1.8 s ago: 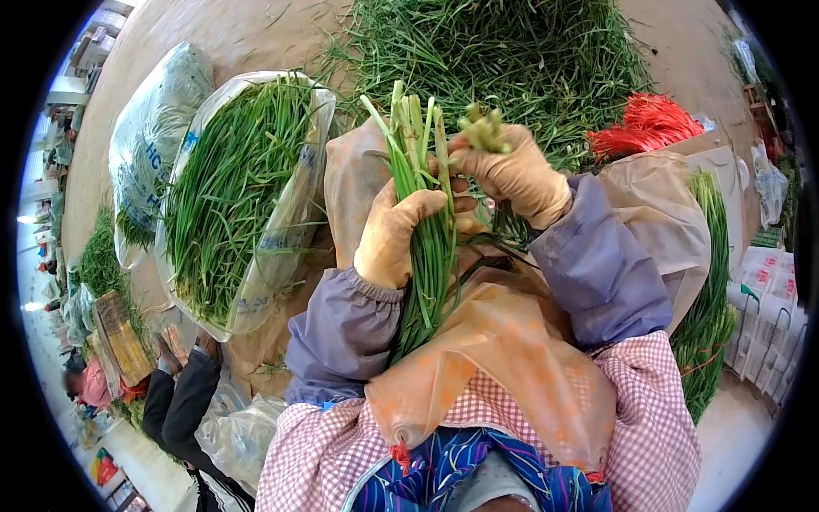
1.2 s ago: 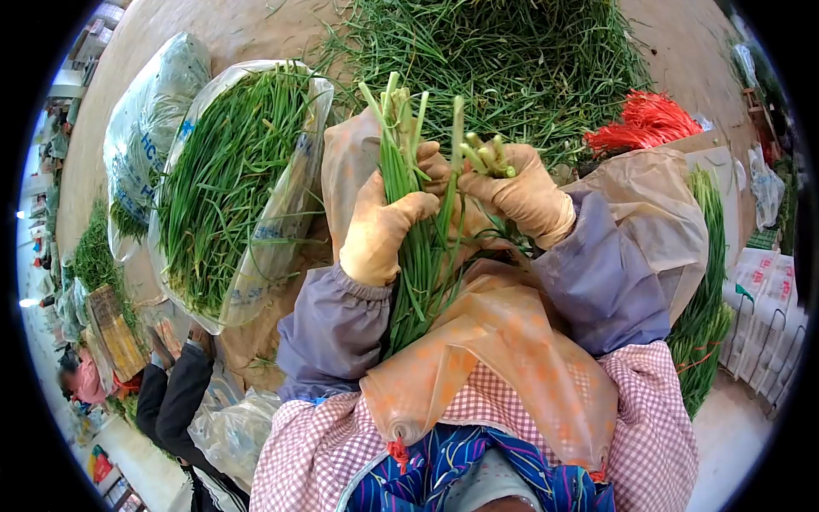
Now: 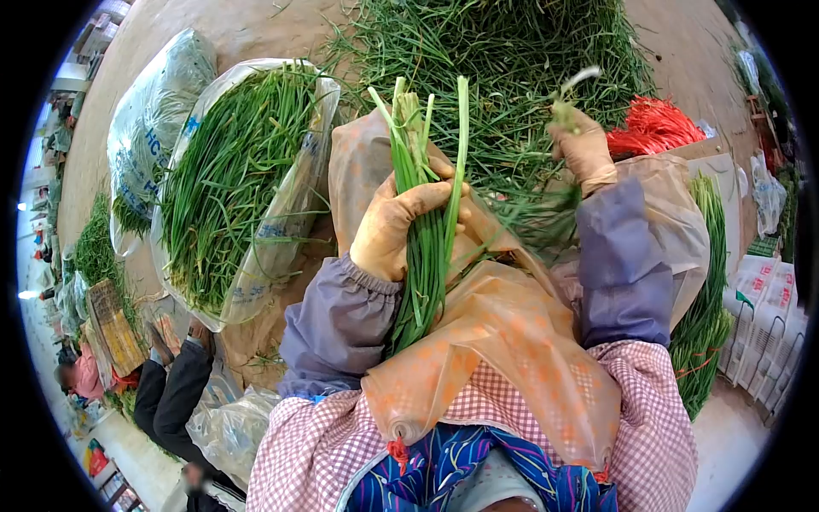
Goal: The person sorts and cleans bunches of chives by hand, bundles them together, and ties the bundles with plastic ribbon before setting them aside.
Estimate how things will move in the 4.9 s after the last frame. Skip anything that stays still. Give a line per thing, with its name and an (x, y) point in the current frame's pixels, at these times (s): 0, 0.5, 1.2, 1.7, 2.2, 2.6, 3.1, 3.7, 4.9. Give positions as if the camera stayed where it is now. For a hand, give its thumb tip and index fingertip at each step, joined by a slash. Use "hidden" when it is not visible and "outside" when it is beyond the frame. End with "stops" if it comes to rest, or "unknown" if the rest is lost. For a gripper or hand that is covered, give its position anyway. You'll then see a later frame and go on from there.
handful of green chives: (424, 224) (448, 224) (432, 217) (414, 218) (427, 215) (427, 220) (430, 223) (417, 221) (426, 221)
handful of peeled chives: (553, 192) (515, 180) (510, 174) (534, 170) (560, 136) (515, 186) (513, 196) (568, 192) (530, 181)
left hand: (446, 189)/(443, 171) (474, 192)/(471, 172) (448, 188)/(452, 155) (420, 181)/(428, 154) (439, 166)/(445, 152) (439, 174)/(442, 165) (452, 185)/(441, 166) (436, 181)/(431, 170) (441, 175)/(458, 158)
right hand: (547, 126)/(553, 112) (470, 126)/(466, 121) (472, 116)/(470, 121) (538, 98)/(519, 102) (639, 61)/(608, 52) (478, 139)/(465, 134) (463, 163)/(465, 159) (557, 108)/(561, 95) (514, 103)/(506, 100)

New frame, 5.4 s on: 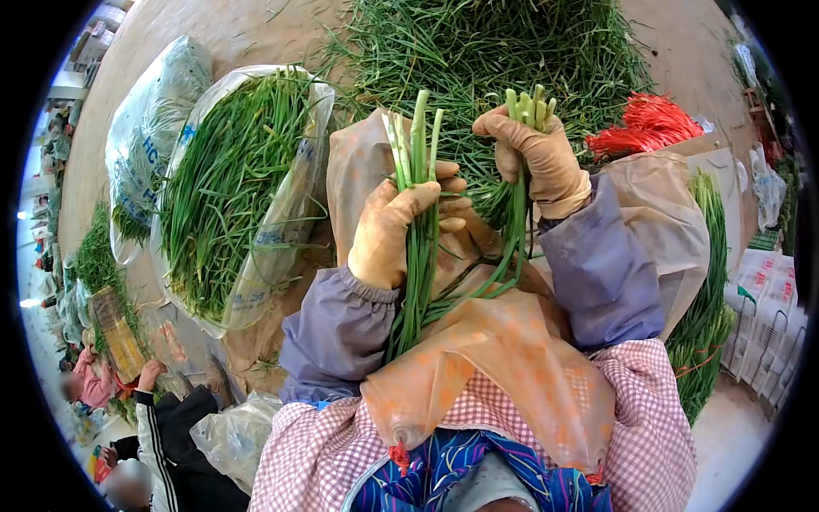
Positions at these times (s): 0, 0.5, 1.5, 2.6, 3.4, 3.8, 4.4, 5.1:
handful of green chives: (421, 230) (423, 226) (418, 226) (425, 232) (422, 233) (428, 242) (433, 238) (446, 238)
handful of peeled chives: (516, 198) (525, 194) (535, 175) (531, 203) (530, 192) (517, 215) (515, 232) (526, 227)
left hand: (434, 187)/(449, 169) (432, 177)/(452, 163) (415, 164)/(442, 152) (443, 179)/(444, 172) (442, 167)/(457, 163) (454, 186)/(468, 181) (467, 187)/(452, 166) (464, 194)/(464, 183)
right hand: (485, 120)/(484, 121) (521, 104)/(506, 108) (576, 89)/(569, 90) (515, 114)/(520, 115) (545, 103)/(537, 98) (465, 138)/(464, 138) (459, 182)/(458, 177) (474, 177)/(458, 157)

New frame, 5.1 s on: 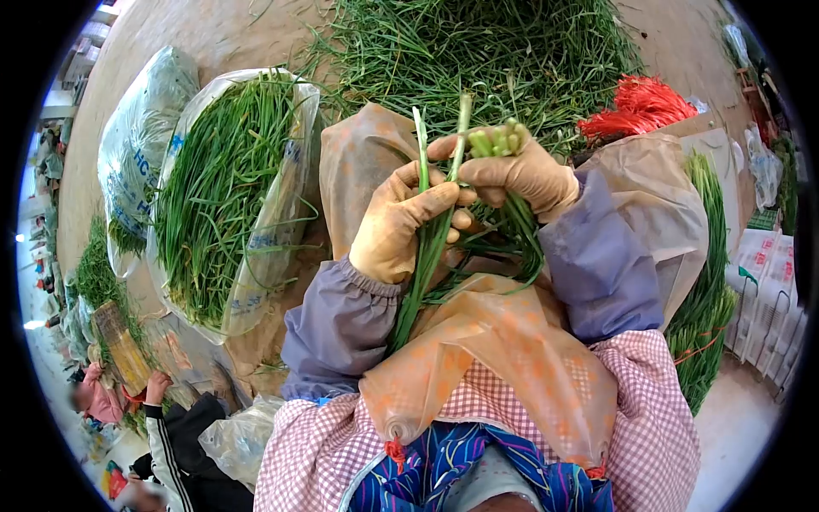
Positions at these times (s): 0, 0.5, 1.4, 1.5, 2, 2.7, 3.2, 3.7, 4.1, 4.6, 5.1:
handful of peeled chives: (514, 218) (509, 221) (521, 202) (507, 216) (537, 209) (511, 208) (522, 206) (614, 149) (657, 138) (633, 162) (695, 130)
left hand: (448, 187)/(449, 175) (442, 188)/(447, 186) (438, 176)/(453, 174) (448, 183)/(458, 181) (431, 175)/(453, 175) (450, 173)/(450, 168) (417, 76)/(414, 64) (493, 205)/(504, 175) (421, 84)/(415, 42) (652, 217)/(624, 112) (703, 126)/(686, 85)
right hand: (457, 169)/(440, 150) (451, 178)/(454, 175) (496, 122)/(485, 118) (455, 145)/(454, 141) (530, 90)/(530, 92) (469, 129)/(467, 133) (515, 111)/(503, 94) (733, 86)/(716, 75) (762, 120)/(747, 112) (636, 99)/(644, 108) (649, 199)/(731, 146)

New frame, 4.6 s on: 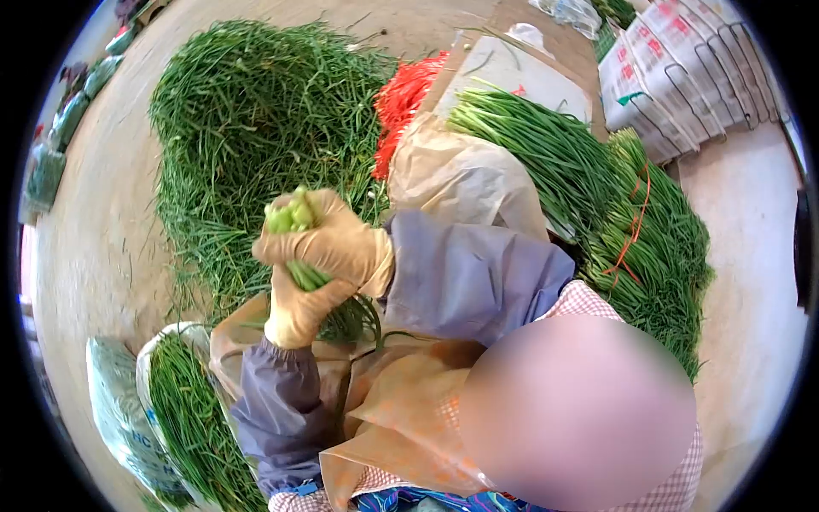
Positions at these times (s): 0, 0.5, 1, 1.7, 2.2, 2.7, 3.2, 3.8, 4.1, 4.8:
handful of peeled chives: (311, 266) (296, 207) (619, 98) (527, 113) hidden hidden hidden hidden hidden hidden
large bundle of cleaned chives: (544, 154) (544, 154) (544, 154) (544, 154) (521, 124) (515, 121) (519, 125) (516, 130) (514, 133) (539, 120)
left hand: (359, 283)/(305, 212) (310, 180)/(292, 153) (498, 129)/(497, 124) (491, 136)/(474, 148) (455, 71)/(442, 69) (466, 80)/(446, 74) (467, 77)/(445, 71) (468, 80)/(459, 75) (464, 79)/(452, 76) (492, 84)/(498, 67)
right hand: (257, 242)/(269, 237) (335, 284)/(350, 147) (614, 124)/(600, 98) (530, 137)/(531, 90) (529, 110)/(527, 97) (528, 92)/(529, 88) (524, 72)/(524, 74) (511, 95)/(506, 85) (509, 91)/(506, 88) (556, 125)/(556, 116)

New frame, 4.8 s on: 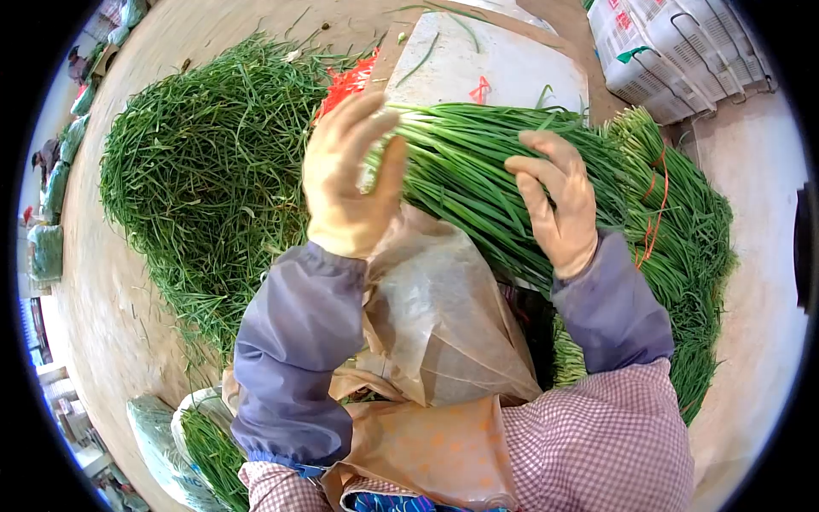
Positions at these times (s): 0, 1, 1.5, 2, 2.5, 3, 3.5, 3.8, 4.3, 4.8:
large bundle of cleaned chives: (493, 173) (495, 186) (498, 178) (511, 173) (552, 181) (511, 168) (510, 163) (509, 171) (516, 150) (489, 157)
red plastic ribbon tie: (481, 91) (481, 91) (481, 91) (481, 91) (481, 91) (481, 91) (481, 91) (470, 233) (459, 184) (487, 218)
left hand: (397, 143)/(398, 113) (433, 155)/(440, 141) (430, 158)/(440, 140) (437, 157)/(439, 144) (439, 150)/(443, 139) (431, 160)/(438, 106) (440, 197)/(502, 145) (439, 199)/(498, 146) (458, 202)/(477, 163) (453, 199)/(478, 168)
right hand: (521, 178)/(521, 163) (480, 154)/(477, 141) (528, 121)/(526, 128) (578, 15)/(554, 7) (453, 245)/(477, 171) (504, 206)/(493, 152) (507, 237)/(517, 193) (494, 271)/(502, 266) (457, 174)/(455, 190) (472, 82)/(489, 87)

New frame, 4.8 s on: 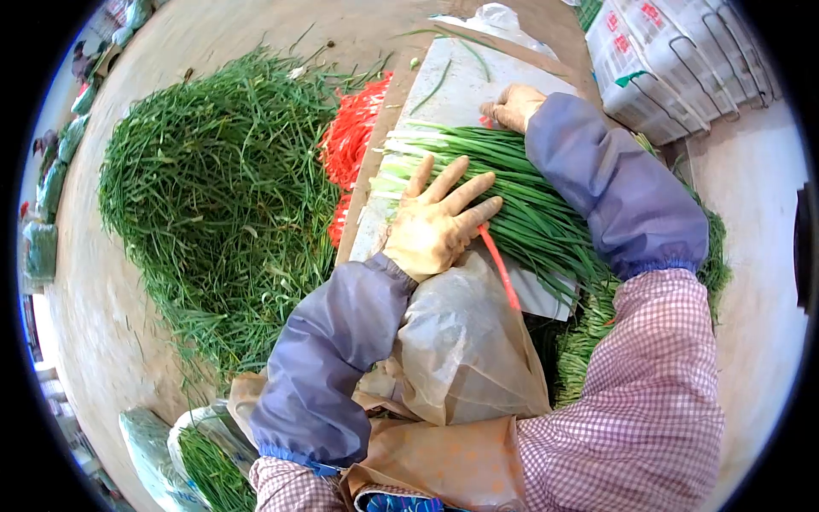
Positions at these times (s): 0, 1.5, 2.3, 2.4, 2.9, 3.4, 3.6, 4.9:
large bundle of cleaned chives: (505, 192) (486, 227) (495, 229) (495, 230) (493, 236) (474, 223) (480, 219) (471, 216)
red plastic ribbon tie: (490, 243) (481, 177) (458, 161) (458, 161) (464, 166) (478, 171) (481, 172) (489, 198)
left hand: (470, 232)/(497, 203) (478, 215)/(470, 202) (485, 195)/(463, 216) (487, 196)/(464, 216) (478, 191)/(463, 200) (482, 212)/(466, 167) (463, 250)/(462, 149) (388, 179)/(388, 178)
right hand: (485, 113)/(500, 117) (471, 165)/(462, 160) (479, 152)/(468, 156) (478, 152)/(468, 156) (492, 176)/(472, 177) (474, 163)/(474, 151) (472, 140)/(475, 137) (481, 182)/(475, 192)

